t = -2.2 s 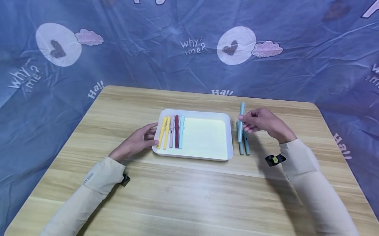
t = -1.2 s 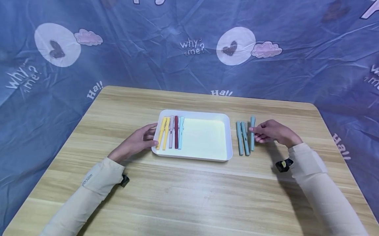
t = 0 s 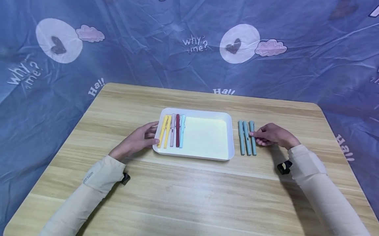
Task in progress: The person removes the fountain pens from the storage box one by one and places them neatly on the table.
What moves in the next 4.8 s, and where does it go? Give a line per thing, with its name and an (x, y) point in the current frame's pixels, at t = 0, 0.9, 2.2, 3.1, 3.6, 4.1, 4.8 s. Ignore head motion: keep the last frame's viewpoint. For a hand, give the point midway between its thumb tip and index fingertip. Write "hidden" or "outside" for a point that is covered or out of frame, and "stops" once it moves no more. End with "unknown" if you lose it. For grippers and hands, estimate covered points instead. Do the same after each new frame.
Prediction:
gray-teal fountain pen: (253, 138) (252, 139) (242, 133) stops
right hand: (257, 138) (258, 138) (259, 130) (237, 109) (221, 109) (204, 118) (188, 126)

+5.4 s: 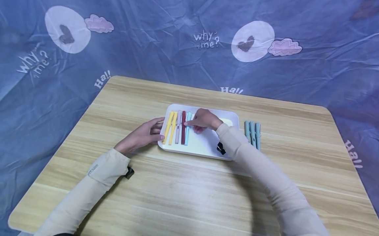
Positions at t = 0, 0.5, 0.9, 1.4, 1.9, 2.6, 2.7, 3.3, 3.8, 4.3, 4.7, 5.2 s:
light blue fountain pen: (188, 128) (191, 129) (190, 130) (192, 130) (193, 127) (205, 122) (206, 121) (226, 119) (243, 119) (255, 123) (262, 129) (265, 134)
right hand: (192, 126) (195, 128) (195, 128) (195, 129) (196, 126) (208, 120) (209, 120) (229, 117) (246, 117) (259, 121) (266, 127) (269, 133)

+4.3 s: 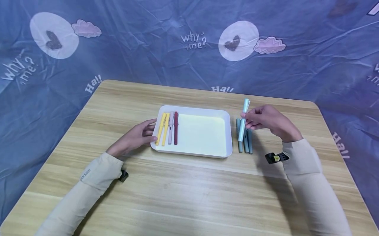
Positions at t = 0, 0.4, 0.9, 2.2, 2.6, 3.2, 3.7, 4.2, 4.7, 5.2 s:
light blue fountain pen: (243, 120) (251, 127) (254, 132) (254, 136) (254, 135) (246, 134) stops
right hand: (247, 118) (255, 124) (259, 129) (260, 136) (259, 136) (262, 134) (259, 128) (249, 120) (238, 113) (222, 113)

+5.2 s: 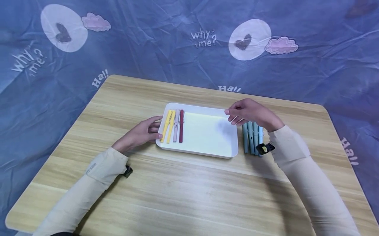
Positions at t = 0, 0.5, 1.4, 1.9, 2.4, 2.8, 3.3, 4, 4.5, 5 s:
dark red fountain pen: (181, 127) (181, 127) (181, 127) (181, 127) (181, 127) (181, 126) (184, 127) (186, 125) (194, 115) (213, 111)
right hand: (230, 114) (216, 114) (198, 118) (192, 121) (187, 124) (186, 126) (188, 127) (189, 126) (197, 117) (216, 112)

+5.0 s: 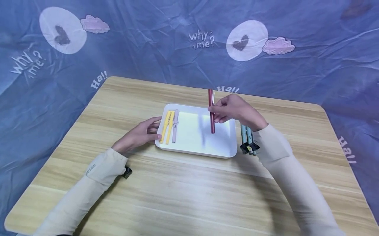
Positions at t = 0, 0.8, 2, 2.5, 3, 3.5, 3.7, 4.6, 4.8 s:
dark red fountain pen: (211, 111) (247, 110) (275, 127) (274, 133) (271, 139) (268, 142) stops
right hand: (214, 112) (251, 109) (277, 127) (276, 132) (274, 140) (271, 141) stops

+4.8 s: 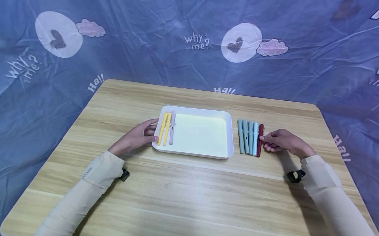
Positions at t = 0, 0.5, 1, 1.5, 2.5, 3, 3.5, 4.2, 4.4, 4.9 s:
right hand: (267, 143) (269, 143) (272, 135) (271, 124) (249, 103) (225, 101) (210, 103) (192, 112) (187, 117) (179, 123)

